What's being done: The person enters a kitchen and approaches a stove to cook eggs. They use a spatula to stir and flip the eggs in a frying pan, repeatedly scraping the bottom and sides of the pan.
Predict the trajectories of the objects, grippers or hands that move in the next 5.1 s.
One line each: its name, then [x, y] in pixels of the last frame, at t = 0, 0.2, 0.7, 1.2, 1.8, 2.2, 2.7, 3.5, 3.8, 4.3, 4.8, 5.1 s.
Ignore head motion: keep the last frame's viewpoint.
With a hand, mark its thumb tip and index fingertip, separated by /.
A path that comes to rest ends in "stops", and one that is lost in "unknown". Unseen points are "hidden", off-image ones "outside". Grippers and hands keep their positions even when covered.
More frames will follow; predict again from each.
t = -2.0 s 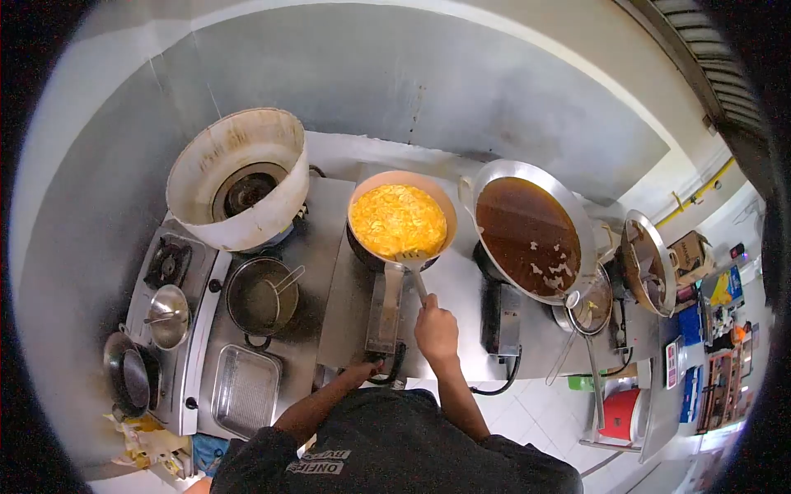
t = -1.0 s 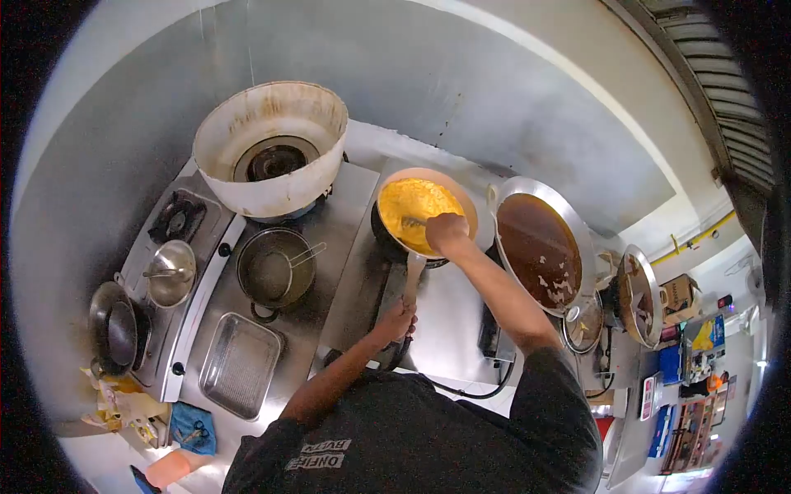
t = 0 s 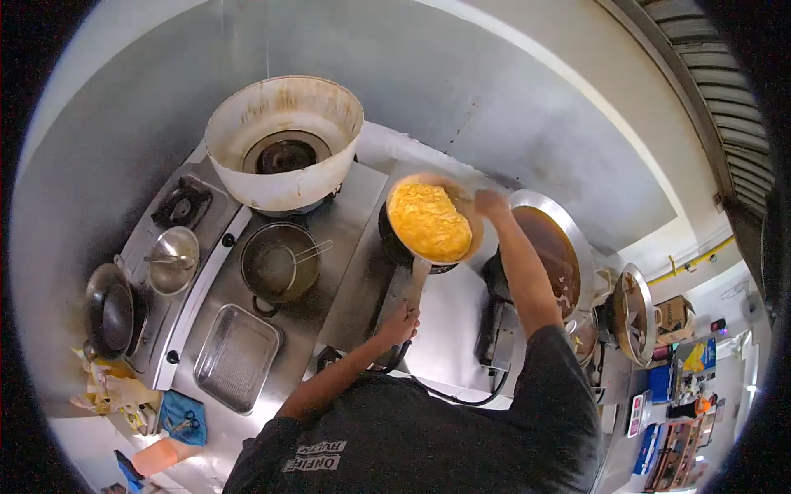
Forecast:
gray slotted spatula: [470, 203] [440, 194] [448, 242] [442, 209] [459, 223] [455, 227] [458, 242] [476, 215] [456, 199] [448, 226] [448, 217] [468, 216]
right hand: [476, 199]/[480, 196] [458, 191]/[465, 188] [479, 242]/[482, 242] [458, 218]/[457, 219] [481, 216]/[484, 215] [482, 222]/[486, 219] [477, 245]/[484, 242] [487, 212]/[490, 211] [467, 201]/[473, 202] [467, 228]/[479, 223] [466, 227]/[468, 226] [486, 211]/[502, 206]

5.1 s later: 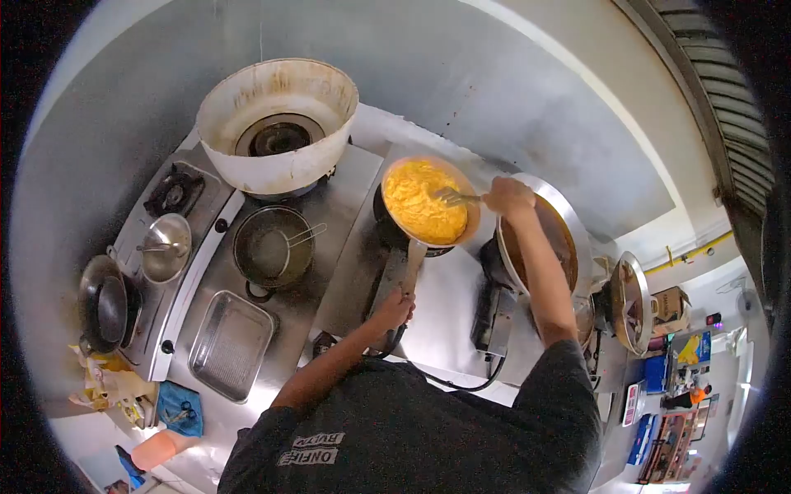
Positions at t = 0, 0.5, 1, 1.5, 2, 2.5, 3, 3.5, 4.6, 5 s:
gray slotted spatula: [465, 198] [419, 212] [448, 191] [468, 196] [440, 196] [441, 203] [458, 189] [453, 180] [456, 200] [448, 225]
right hand: [483, 193]/[499, 188] [438, 204]/[443, 201] [464, 186]/[467, 187] [475, 198]/[478, 197] [468, 198]/[472, 198] [458, 215]/[459, 218] [482, 186]/[484, 186] [482, 173]/[482, 168] [478, 198]/[478, 195] [472, 227]/[475, 225]

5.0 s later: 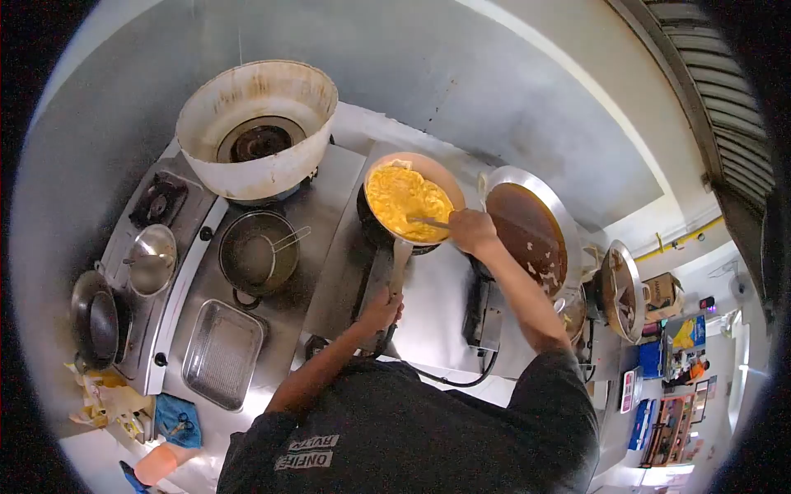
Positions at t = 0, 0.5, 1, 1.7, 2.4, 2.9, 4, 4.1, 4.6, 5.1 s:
gray slotted spatula: [433, 222] [435, 184] [449, 229] [430, 192] [427, 201] [448, 211] [447, 229] [426, 231] [423, 190] [453, 186]
right hand: [457, 223]/[460, 221] [458, 181]/[460, 177] [470, 234]/[472, 229] [444, 199]/[439, 195] [443, 211]/[445, 211] [478, 206]/[482, 203] [480, 229]/[488, 231] [460, 230]/[468, 235] [443, 214]/[446, 211] [458, 181]/[464, 179]

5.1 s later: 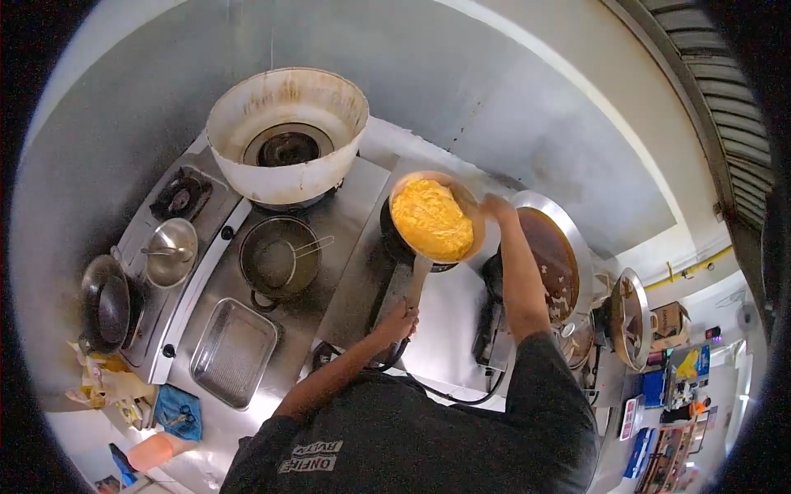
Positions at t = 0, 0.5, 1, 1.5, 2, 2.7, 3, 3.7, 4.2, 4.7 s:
gray slotted spatula: [475, 207] [442, 220] [443, 219] [463, 239] [453, 208] [425, 220] [446, 205] [450, 202] [445, 245] [459, 243]
right hand: [480, 202]/[485, 201] [465, 215]/[472, 215] [457, 230]/[455, 217] [492, 233]/[498, 230] [468, 214]/[469, 213] [446, 223]/[448, 221] [461, 211]/[463, 211] [458, 207]/[459, 206] [464, 252]/[466, 252] [486, 239]/[492, 236]

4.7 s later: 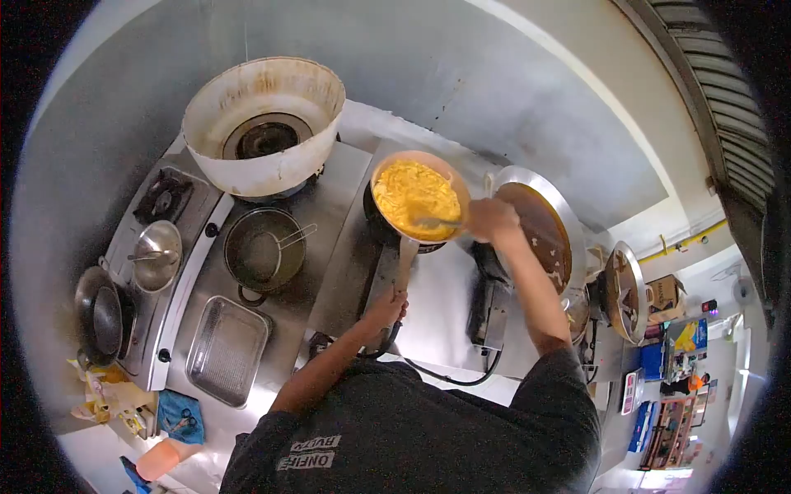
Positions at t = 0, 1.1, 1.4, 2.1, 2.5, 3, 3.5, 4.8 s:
gray slotted spatula: [444, 222] [435, 197] [441, 223] [469, 203] [440, 181] [430, 218] [424, 225] [475, 199]
right hand: [472, 217]/[478, 214] [457, 210]/[459, 208] [475, 213]/[477, 212] [484, 217]/[487, 217] [452, 192]/[452, 193] [450, 227]/[454, 227] [444, 225]/[441, 223] [480, 204]/[481, 203]

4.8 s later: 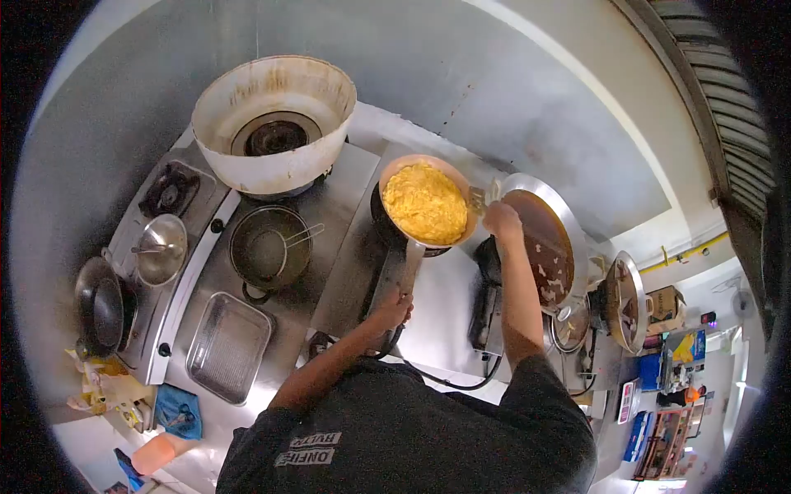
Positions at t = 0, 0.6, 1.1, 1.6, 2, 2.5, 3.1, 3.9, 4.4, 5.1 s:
gray slotted spatula: [482, 205] [429, 208] [442, 198] [411, 223] [455, 204] [410, 200] [478, 209] [430, 209] [441, 201] [471, 212]
right hand: [487, 210]/[488, 209] [459, 205]/[462, 207] [456, 211]/[457, 212] [431, 221]/[434, 219] [469, 202]/[471, 204] [433, 205]/[430, 203] [485, 209]/[489, 209] [453, 221]/[457, 222] [464, 211]/[465, 212] [489, 219]/[491, 220]

